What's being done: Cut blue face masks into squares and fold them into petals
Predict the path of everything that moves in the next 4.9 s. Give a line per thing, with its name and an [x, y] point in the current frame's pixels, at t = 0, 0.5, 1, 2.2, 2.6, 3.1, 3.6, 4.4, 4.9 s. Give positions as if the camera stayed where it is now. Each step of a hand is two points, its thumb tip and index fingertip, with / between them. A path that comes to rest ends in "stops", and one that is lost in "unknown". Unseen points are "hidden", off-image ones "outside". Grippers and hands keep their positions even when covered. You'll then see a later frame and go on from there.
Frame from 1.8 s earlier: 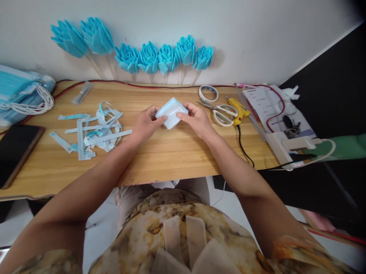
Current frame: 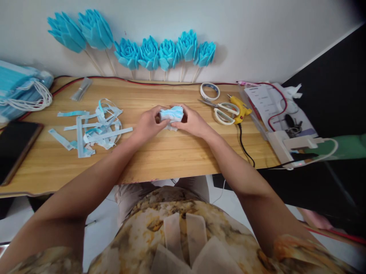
stack of blue mask squares: [172, 116] [172, 116] [177, 111] [180, 111] [172, 110] [170, 119] [168, 117] [170, 119] [169, 121]
left hand: [168, 120]/[166, 116] [169, 122]/[167, 114] [160, 101]/[161, 107] [153, 93]/[159, 97] [171, 112]/[168, 109] [167, 116]/[168, 116] [170, 114]/[169, 113] [170, 117]/[171, 117] [166, 110]/[162, 121]
right hand: [171, 125]/[170, 110] [172, 123]/[171, 117] [177, 114]/[180, 112] [179, 113]/[181, 113] [170, 110]/[172, 107] [170, 115]/[169, 99] [172, 110]/[172, 101] [173, 115]/[174, 110] [173, 118]/[175, 117]

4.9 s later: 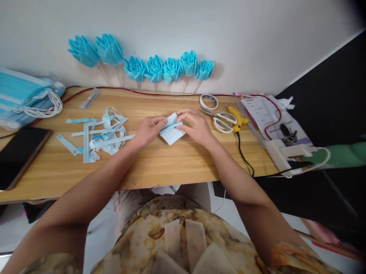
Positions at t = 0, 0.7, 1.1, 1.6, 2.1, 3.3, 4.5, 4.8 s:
left hand: [169, 119]/[165, 129] [174, 123]/[166, 132] [174, 127]/[175, 128] [171, 127]/[171, 120] [171, 127]/[170, 123] [169, 127]/[169, 124] [168, 117]/[172, 115] [174, 125]/[171, 125]
right hand: [175, 126]/[177, 125] [176, 127]/[178, 124] [174, 128]/[174, 113] [177, 128]/[172, 116] [175, 131]/[171, 115] [174, 130]/[172, 120] [175, 125]/[176, 125] [174, 125]/[177, 127]

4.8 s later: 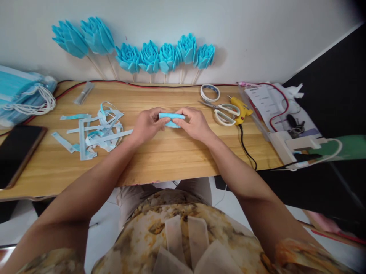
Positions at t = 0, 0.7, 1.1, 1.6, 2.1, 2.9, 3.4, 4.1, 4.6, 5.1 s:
stack of blue mask squares: [172, 119] [171, 121] [170, 119] [169, 112] [170, 113] [170, 120] [172, 121] [172, 120] [170, 121] [176, 114]
left hand: [172, 119]/[169, 119] [168, 119]/[165, 120] [172, 114]/[164, 117] [155, 90]/[168, 111] [149, 92]/[169, 110] [167, 123]/[170, 120] [171, 120]/[165, 121] [171, 121]/[166, 118] [167, 120]/[166, 119] [170, 120]/[168, 112]
right hand: [173, 119]/[175, 121] [172, 117]/[178, 125] [171, 119]/[175, 126] [175, 110]/[169, 109] [175, 111]/[170, 107] [171, 124]/[168, 120] [171, 121]/[173, 124] [171, 121]/[175, 125] [171, 120]/[172, 126] [175, 116]/[174, 110]

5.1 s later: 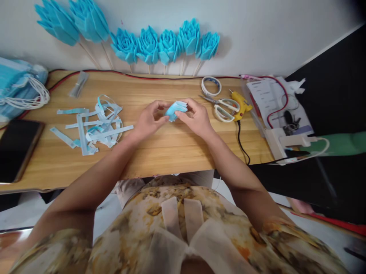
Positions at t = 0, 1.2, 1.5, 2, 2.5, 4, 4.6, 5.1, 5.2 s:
stack of blue mask squares: [176, 110] [173, 116] [173, 113] [173, 114] [177, 116] [173, 116] [174, 118] [179, 110] [177, 111]
left hand: [170, 116]/[167, 108] [170, 115]/[167, 115] [164, 102]/[166, 107] [158, 98]/[167, 109] [170, 110]/[169, 107] [170, 117]/[161, 120] [163, 103]/[162, 103] [164, 102]/[168, 103] [168, 106]/[169, 103]
right hand: [175, 112]/[174, 106] [173, 113]/[173, 116] [175, 108]/[176, 116] [173, 114]/[175, 109] [176, 117]/[171, 108] [171, 114]/[179, 120] [172, 118]/[169, 108] [180, 102]/[180, 107] [179, 104]/[179, 108]

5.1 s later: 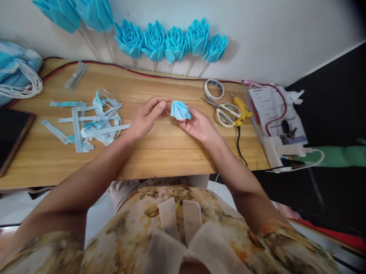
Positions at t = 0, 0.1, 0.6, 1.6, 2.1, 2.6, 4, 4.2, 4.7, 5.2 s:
stack of blue mask squares: [180, 111] [178, 112] [173, 117] [173, 115] [172, 114] [174, 118] stops
left hand: [167, 103]/[170, 104] [170, 107]/[171, 104] [172, 118]/[172, 110] [171, 115]/[166, 98] [169, 112]/[166, 96] [173, 119]/[169, 96] [175, 118]/[169, 123] [175, 115]/[169, 121] [178, 122]/[169, 125] [177, 124]/[168, 130]
right hand: [182, 104]/[182, 108] [181, 105]/[180, 109] [176, 107]/[175, 113] [176, 112]/[177, 111] [175, 114]/[173, 112] [178, 113]/[181, 115] [184, 105]/[184, 112] [182, 106]/[183, 113] [186, 104]/[182, 116] [178, 113]/[179, 116]

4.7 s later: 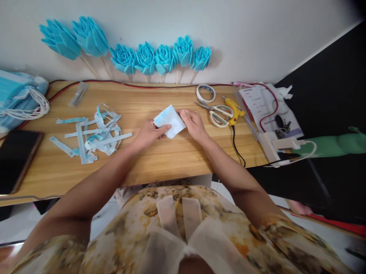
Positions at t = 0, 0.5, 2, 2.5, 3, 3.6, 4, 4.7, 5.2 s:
stack of blue mask squares: [170, 122] [170, 123] [176, 127] stops
single pale mask square: hidden hidden hidden hidden hidden hidden [178, 123] [181, 120] [187, 124]
pile of mask edge scraps: [93, 135] [93, 135] [93, 135] [93, 135] [93, 135] [85, 147] stops
left hand: [174, 127]/[166, 130] [173, 129]/[165, 135] [176, 148]/[179, 133] [163, 118]/[167, 109] [132, 118]/[132, 105] [114, 127]/[113, 116] [172, 122]/[174, 115] [179, 120]/[179, 110] [166, 112]/[168, 102]
right hand: [179, 111]/[177, 121] [172, 119]/[175, 121] [183, 127]/[181, 121] [182, 121]/[181, 120] [182, 122]/[184, 123] [186, 118]/[184, 120] [182, 123]/[183, 123] [189, 117]/[188, 115] [192, 118]/[191, 108]

